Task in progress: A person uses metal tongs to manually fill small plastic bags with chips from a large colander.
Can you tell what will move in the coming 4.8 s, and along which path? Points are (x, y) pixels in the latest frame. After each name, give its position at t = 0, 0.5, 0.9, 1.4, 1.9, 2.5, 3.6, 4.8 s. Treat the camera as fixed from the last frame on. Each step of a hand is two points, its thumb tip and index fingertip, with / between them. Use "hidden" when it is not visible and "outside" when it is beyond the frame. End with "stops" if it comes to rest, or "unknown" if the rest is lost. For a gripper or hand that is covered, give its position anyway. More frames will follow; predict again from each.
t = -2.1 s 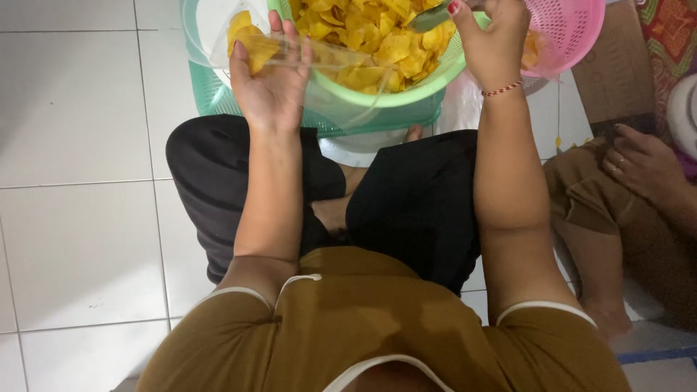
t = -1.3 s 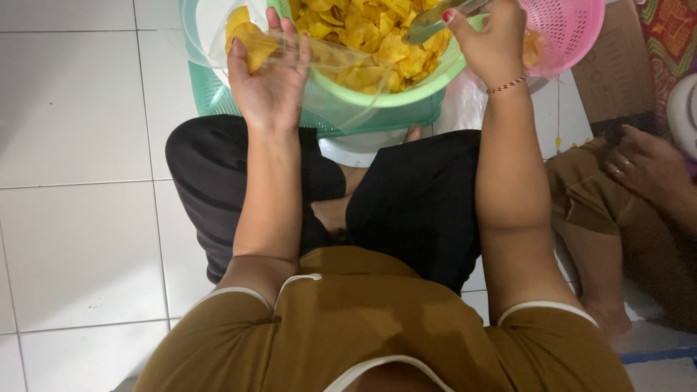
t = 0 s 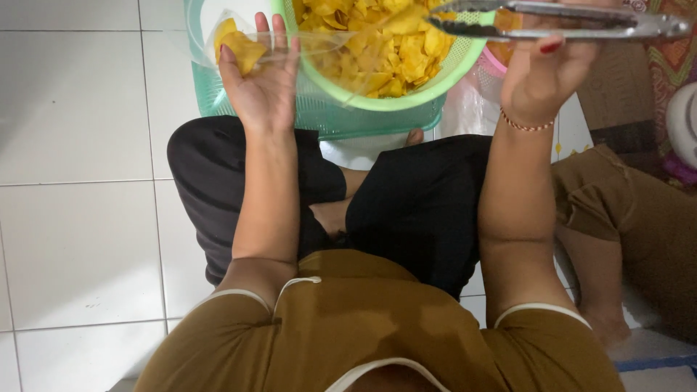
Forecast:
metal tongs: (555, 20) (429, 106) (418, 108) (384, 125) (384, 106) (386, 102) (395, 90) (451, 25)
clear plastic bag with chips: (292, 50) (306, 63) (309, 61) (310, 68) (319, 57) (313, 58) (322, 56) (302, 71)
left hand: (224, 51)/(231, 33) (242, 46)/(262, 23) (250, 44)/(266, 23) (256, 44)/(278, 18) (283, 44)/(309, 14) (274, 44)/(294, 21) (291, 49)/(316, 25) (222, 55)/(241, 28)
right hand: (542, 44)/outside (394, 115)/(419, 98) (391, 116)/(420, 104) (355, 132)/(376, 116) (360, 111)/(382, 97) (360, 113)/(388, 93) (363, 103)/(392, 79) (449, 26)/(467, 8)

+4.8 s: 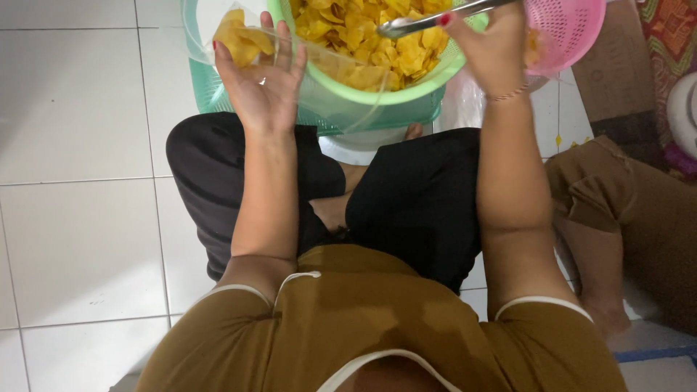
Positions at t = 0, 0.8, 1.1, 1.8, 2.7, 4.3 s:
metal tongs: (449, 15) (433, 4) (435, 11) (436, 17) (414, 11) (442, 8)
clear plastic bag with chips: (298, 65) (296, 68) (296, 70) (298, 71) (299, 72) (277, 54)
left hand: (217, 50)/(236, 23) (222, 48)/(239, 24) (225, 49)/(242, 25) (226, 50)/(240, 25) (227, 49)/(247, 24) (196, 67)/(205, 34)
right hand: (447, 17)/outside (460, 4)/outside (456, 0)/outside (433, 19)/(448, 8) (412, 15)/(423, 4) (484, 6)/(494, 5)

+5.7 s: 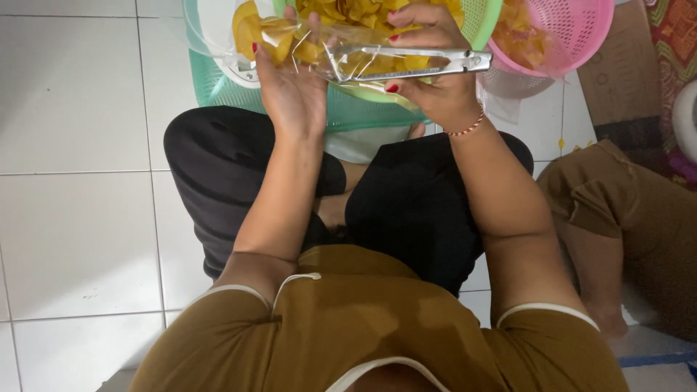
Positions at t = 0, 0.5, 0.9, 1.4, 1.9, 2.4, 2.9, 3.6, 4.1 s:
metal tongs: (408, 62) (482, 30) (481, 23) (481, 17) (450, 22) (430, 25) (428, 18) (421, 11) (430, 7)
clear plastic bag with chips: (321, 50) (299, 36) (296, 38) (322, 38) (322, 43) (326, 46) (321, 48) (319, 49) (303, 47)
left hand: (257, 50)/(271, 15) (226, 47)/(239, 16) (223, 49)/(237, 18) (249, 37)/(260, 13) (244, 42)/(263, 16) (253, 43)/(271, 21) (251, 44)/(269, 21) (247, 45)/(259, 23) (229, 47)/(239, 22)
right hand: (379, 84)/(393, 42) (476, 72)/(470, 31) unknown

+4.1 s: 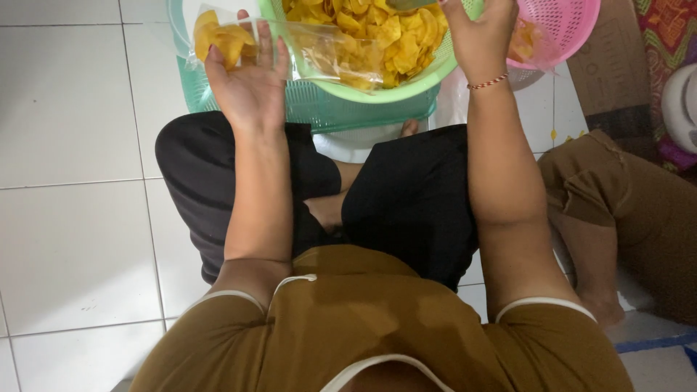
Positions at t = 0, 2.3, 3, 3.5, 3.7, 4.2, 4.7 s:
metal tongs: (414, 3) outside (433, 11) (414, 20) (411, 28) (426, 11) outside
left hand: (213, 50)/(222, 25) (222, 53)/(241, 25) (214, 41)/(229, 13) stops
right hand: outside (496, 6)/outside (414, 34)/outside (395, 52)/outside (387, 64)/outside (405, 36)/outside (422, 9)/outside

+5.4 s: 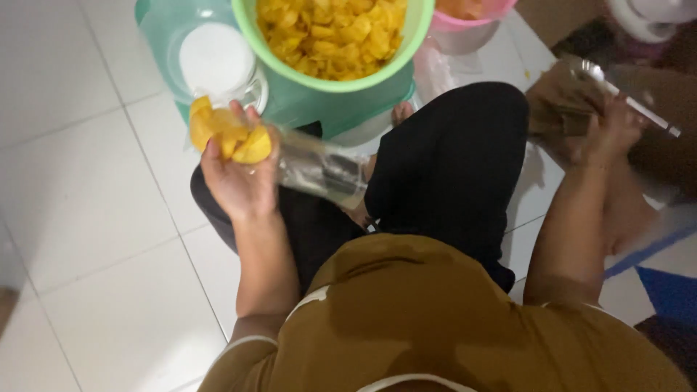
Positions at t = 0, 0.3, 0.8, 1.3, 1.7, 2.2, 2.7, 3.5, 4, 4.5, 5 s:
metal tongs: (629, 100) (609, 101) (574, 101) (538, 80) (508, 62) (510, 45) (511, 28) (490, 46) (470, 36) (461, 31) (472, 29)
clear plastic bag with chips: (278, 155) (288, 159) (279, 158) (260, 166) (242, 169) (264, 175) (234, 161) (343, 115) (350, 117) (351, 115) (350, 111)
left hand: (213, 142)/(214, 107) (222, 135)/(230, 108) (213, 127)/(228, 100) (197, 136)/(211, 108) (187, 146)/(202, 115) (219, 157)/(229, 144) (193, 153)/(200, 139) (294, 86)/(316, 51) (305, 95)/(315, 64) stops
right hand: (620, 101)/(636, 100) (641, 164)/(647, 157) (553, 104)/(570, 90) unknown

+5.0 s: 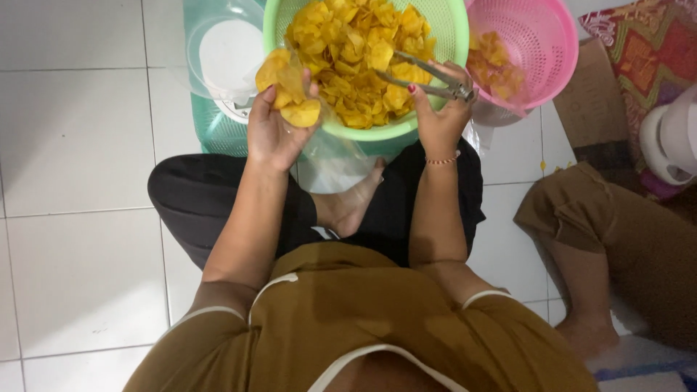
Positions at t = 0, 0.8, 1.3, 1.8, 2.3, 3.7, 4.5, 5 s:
metal tongs: (428, 78) (432, 76) (466, 71) (436, 80) (452, 78) (435, 101) (506, 72) (451, 79)
clear plastic bag with chips: (309, 118) (323, 99) (311, 92) (304, 91) (300, 90) (312, 89) (282, 75) (298, 92)
left hand: (271, 91)/(292, 69) (271, 91)/(288, 70) (261, 92)/(274, 73) (247, 91)/(257, 72) (241, 94)/(251, 74) (258, 99)/(264, 82) (232, 97)/(242, 78) (245, 102)/(257, 78)
right hand: (409, 88)/(433, 67) (419, 84)/(445, 65) (448, 76)/(476, 60) (418, 90)/(447, 66) (439, 86)/(456, 68) (426, 108)/(446, 92) (505, 83)/(530, 65) (438, 79)/(455, 70)

